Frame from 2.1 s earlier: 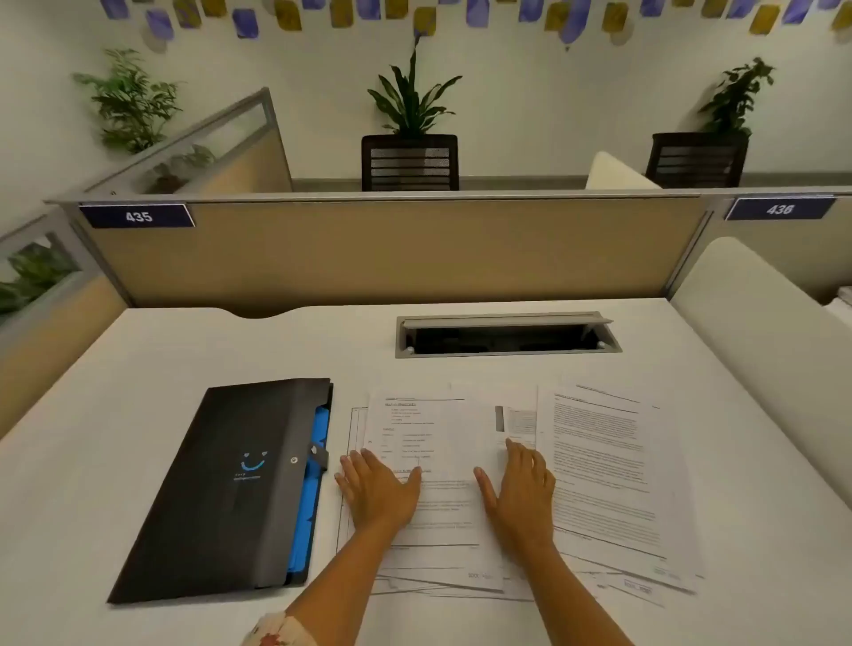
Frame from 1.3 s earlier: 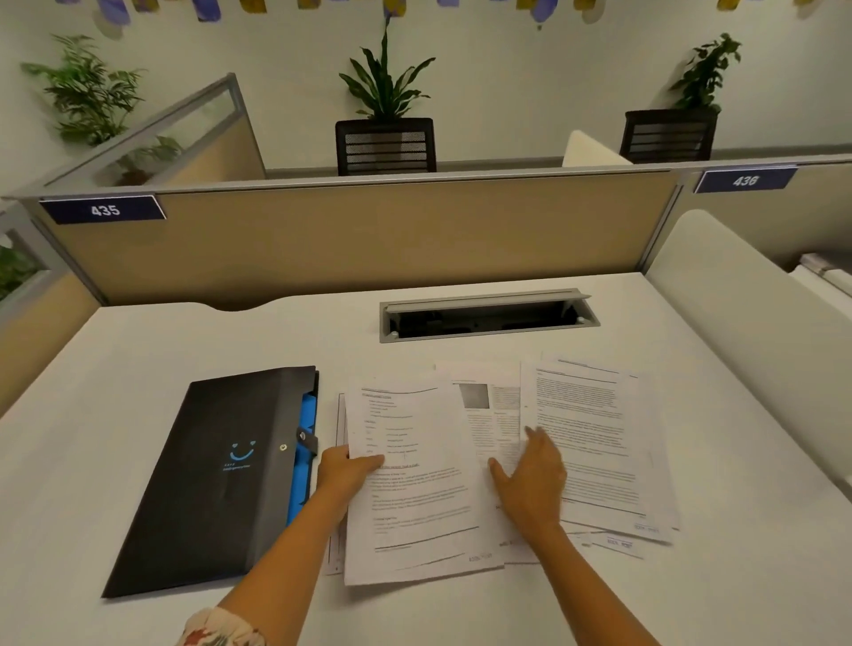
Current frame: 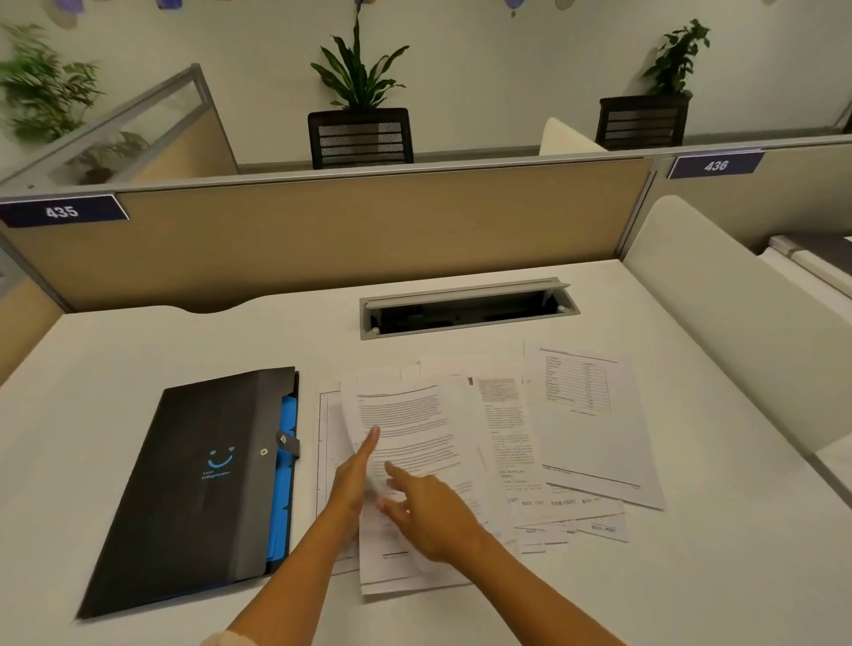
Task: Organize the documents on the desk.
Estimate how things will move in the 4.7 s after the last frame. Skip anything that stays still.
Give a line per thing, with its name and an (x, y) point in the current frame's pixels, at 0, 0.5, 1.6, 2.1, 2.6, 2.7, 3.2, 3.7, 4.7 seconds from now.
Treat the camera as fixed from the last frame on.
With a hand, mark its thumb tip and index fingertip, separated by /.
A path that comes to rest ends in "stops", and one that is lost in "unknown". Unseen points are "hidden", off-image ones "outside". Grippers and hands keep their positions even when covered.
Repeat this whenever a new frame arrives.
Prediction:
stack of printed papers: (426, 480) (378, 460) (341, 451) (342, 455) (341, 458) (343, 458) (339, 465) (320, 465) (322, 475)
sheet of dense text: (419, 453) (377, 460) (341, 451) (343, 455) (342, 458) (345, 458) (340, 466) (321, 466) (322, 476)
papers with gray photo on top page: (506, 433) (484, 429) (577, 418) (580, 425) (566, 418) (545, 422) (503, 440) (497, 442) (480, 457)
left hand: (383, 433)/(383, 440) (341, 461)/(333, 435) (309, 447)/(302, 419) (311, 455)/(305, 427) (308, 459)/(302, 429) (309, 459)/(302, 430) (306, 469)/(298, 439) (283, 467)/(275, 437) (285, 477)/(277, 447)
right hand: (378, 494)/(387, 457) (483, 464)/(539, 435) (600, 444)/(625, 441) (603, 450)/(682, 442) (596, 433)/(616, 438) (586, 431)/(595, 444) (522, 448)/(577, 433) (532, 433)/(545, 429) (504, 451)/(543, 421)

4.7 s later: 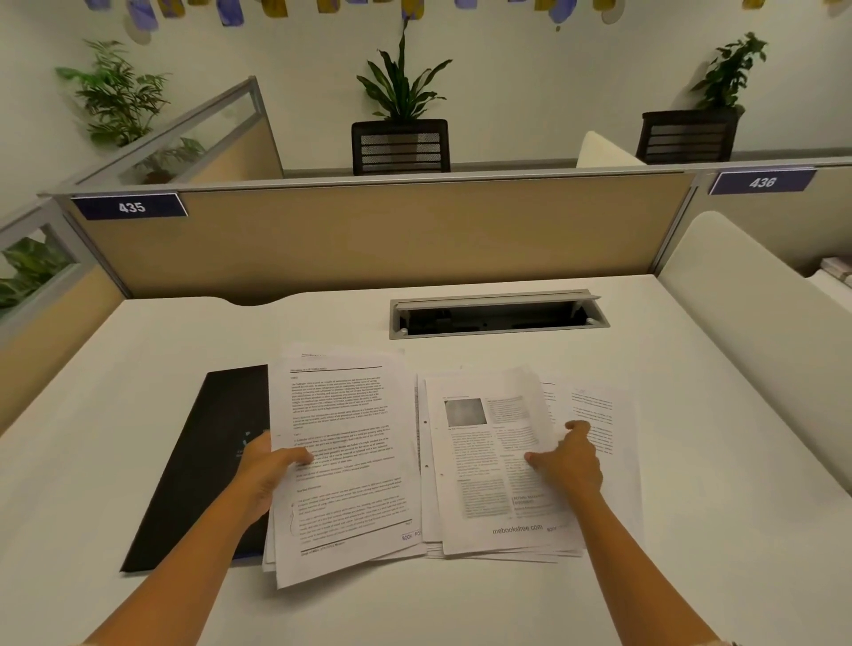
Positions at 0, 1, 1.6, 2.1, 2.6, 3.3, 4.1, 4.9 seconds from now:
stack of printed papers: (346, 462) (380, 489) (415, 495) (434, 440) (428, 415) (405, 381) (330, 383) (306, 384)
sheet of dense text: (346, 462) (380, 489) hidden hidden hidden hidden hidden hidden
papers with gray photo on top page: (499, 459) (471, 440) (419, 488) (434, 440) (428, 415) (405, 381) (330, 383) (306, 384)
papers with contents table on top page: hidden hidden hidden hidden (424, 501) (424, 501) (428, 463) (504, 454)
left hand: (312, 460)/(306, 432) (343, 474)/(348, 456) (388, 479)/(381, 463) (401, 425)/(382, 412) (390, 395)/(378, 367) (381, 393)/(361, 386) (321, 400)/(295, 404) (299, 404)/(272, 413)
right hand: (523, 456)/(565, 430) (507, 446)/(511, 429) (447, 488)/(464, 462) (459, 424)/(467, 408) (464, 402)/(481, 370) (464, 441)/(489, 416) (463, 465)/(487, 454) (542, 469)/(565, 458)

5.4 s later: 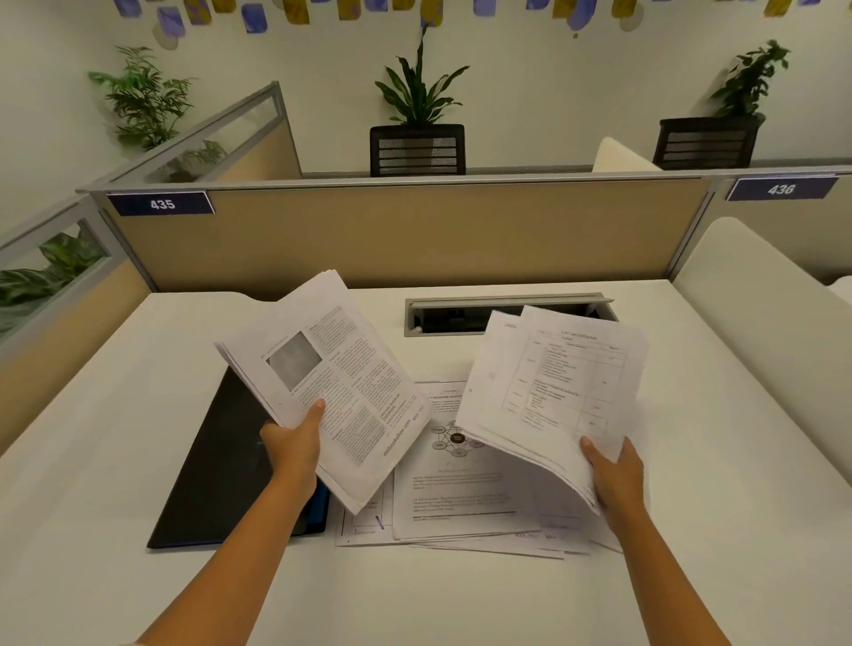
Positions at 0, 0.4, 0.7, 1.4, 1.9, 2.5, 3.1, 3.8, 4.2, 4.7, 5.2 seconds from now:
stack of printed papers: (330, 386) (377, 442) (445, 441) (442, 419) (442, 412) (443, 403) (337, 343) (272, 332) (256, 345) (251, 349) (249, 353)
papers with gray photo on top page: (330, 386) (377, 442) hidden hidden hidden hidden hidden hidden hidden hidden hidden
papers with contents table on top page: (556, 397) (489, 404) (456, 427) (442, 417) (439, 408) (440, 399) (337, 339) (269, 330) (250, 344) (244, 349) (242, 352)
papers with circular diagram on top page: (459, 459) (459, 459) (459, 459) (459, 459) (459, 459) (459, 459) (451, 449) (425, 450) (399, 456) (378, 453) (372, 452)
left hand: (322, 403)/(299, 404) (384, 422)/(373, 401) (400, 419)/(405, 410) (418, 421)/(404, 396) (412, 385)/(398, 364) (420, 417)/(399, 399) (340, 374)/(315, 379) (289, 366)/(262, 372) (277, 377)/(251, 379) (271, 381)/(247, 389) (269, 384)/(245, 393)
right hand: (582, 438)/(598, 426) (531, 425)/(540, 405) (487, 435)/(489, 412) (462, 431)/(473, 399) (468, 394)/(483, 361) (465, 449)/(475, 423) (456, 476)/(518, 437) (429, 476)/(494, 437) (407, 487)/(474, 442) (405, 455)/(448, 446) (396, 477)/(432, 442)

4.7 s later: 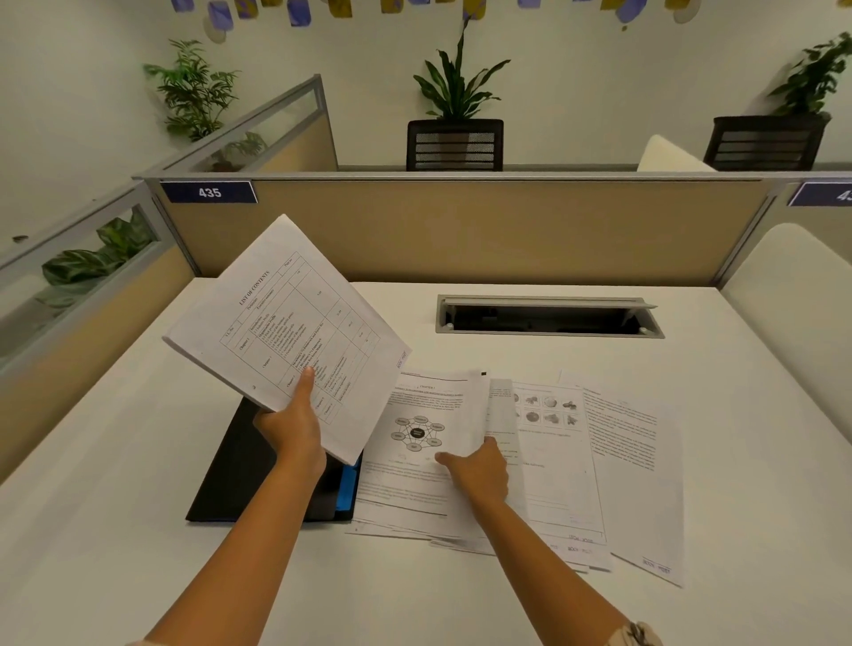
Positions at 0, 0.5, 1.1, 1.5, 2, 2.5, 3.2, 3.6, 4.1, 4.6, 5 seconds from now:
stack of printed papers: (292, 337) (290, 341) (276, 339) (285, 340) (287, 344) (310, 342) (335, 345) (343, 354) (438, 452) (441, 460) (470, 465)
papers with contents table on top page: (292, 337) (290, 341) (276, 339) (285, 340) (287, 344) (310, 342) (335, 345) (343, 354) (438, 452) (441, 460) hidden
papers with circular diagram on top page: (419, 449) (412, 448) (454, 441) (455, 450) (491, 446) (520, 459) (540, 438) (580, 426) (590, 433) (618, 407) (484, 455)
papers with large grid table on top page: (394, 476) (394, 476) (394, 476) (394, 476) (394, 476) (394, 476) (440, 448) (470, 431) (501, 404) (469, 489) (469, 489)
left hand: (309, 370)/(286, 375) (307, 372)/(284, 379) (296, 371)/(273, 379) (306, 370)/(283, 377) (306, 374)/(283, 382) (328, 372)/(306, 379) (347, 375)/(321, 384) (355, 379)/(332, 383) (419, 453)/(404, 439) (417, 452)/(405, 432) (401, 411)/(403, 424)
right hand: (434, 451)/(477, 445) (423, 473)/(461, 441) (488, 453)/(507, 450) (489, 469)/(513, 452) (530, 453)/(542, 452) (561, 480)/(577, 468) (583, 453)/(593, 438) (624, 451)/(629, 438) (638, 452)/(640, 440) (659, 440)/(664, 430) (526, 461)/(531, 449)

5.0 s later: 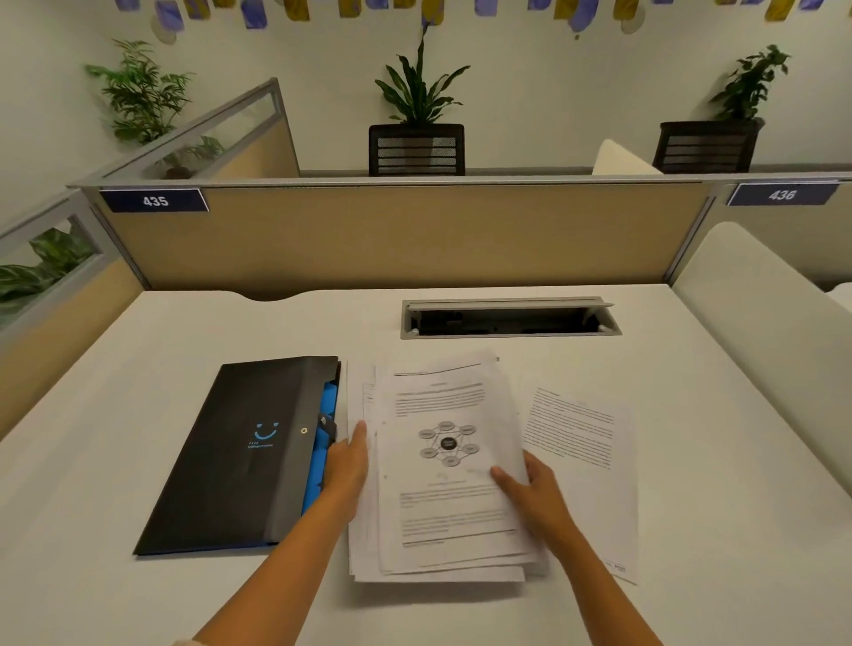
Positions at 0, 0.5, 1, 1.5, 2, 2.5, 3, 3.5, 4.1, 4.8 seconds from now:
stack of printed papers: (437, 473) (427, 460) (444, 396) (444, 402) (445, 412) (445, 408) (445, 408) (448, 405) (381, 339) (351, 342)
papers with circular diagram on top page: (449, 462) (432, 460) (444, 396) (444, 402) (445, 412) (445, 408) (445, 408) (448, 405) (381, 339) (351, 342)
papers with large grid table on top page: (432, 500) (432, 500) (432, 500) (432, 500) (432, 500) (432, 500) (432, 500) (432, 500) (430, 457) (441, 445)
left hand: (365, 422)/(367, 435) (407, 448)/(398, 431) (414, 395)/(403, 370) (422, 402)/(404, 375) (422, 387)/(406, 365) (387, 332)/(388, 330) (386, 331)/(394, 345) (426, 414)/(412, 391) (364, 365)/(356, 365) (341, 370)/(316, 380)
right hand: (491, 466)/(496, 453) (461, 460)/(493, 424) (471, 403)/(483, 375) (466, 418)/(481, 380) (470, 401)/(484, 372) (507, 347)/(504, 349) (518, 333)/(502, 349) (463, 434)/(475, 403) (449, 458)/(510, 432) (468, 451)/(480, 450)

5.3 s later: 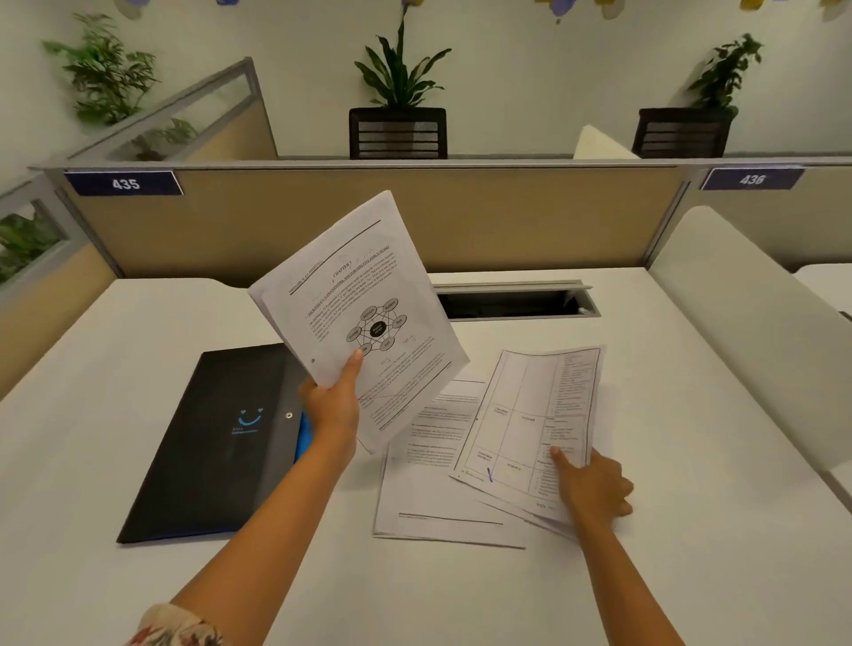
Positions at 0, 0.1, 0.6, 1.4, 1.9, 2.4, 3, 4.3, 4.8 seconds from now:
stack of printed papers: (366, 324) (371, 321) (357, 316) (334, 324) (335, 325) (320, 324) (302, 328) (429, 397) (431, 407)
papers with circular diagram on top page: (366, 324) (371, 321) (357, 316) (334, 324) (335, 325) (320, 324) (302, 328) (362, 371) hidden
papers with large grid table on top page: (532, 429) (537, 433) (536, 441) (452, 451) (449, 449) (448, 447) (448, 446) (469, 380) (435, 400)
left hand: (358, 350)/(333, 360) (362, 348)/(338, 357) (354, 345)/(332, 354) (334, 356)/(309, 364) (336, 358)/(318, 362) (321, 358)/(296, 372) (306, 362)/(281, 376) (391, 395)/(379, 387) (403, 390)/(380, 381)
right hand: (555, 448)/(580, 456) (559, 454)/(591, 461) (552, 473)/(612, 461) (502, 454)/(516, 448) (460, 473)/(516, 436) (459, 474)/(509, 435) (463, 475)/(497, 451) (507, 407)/(502, 399) (471, 410)/(499, 381)

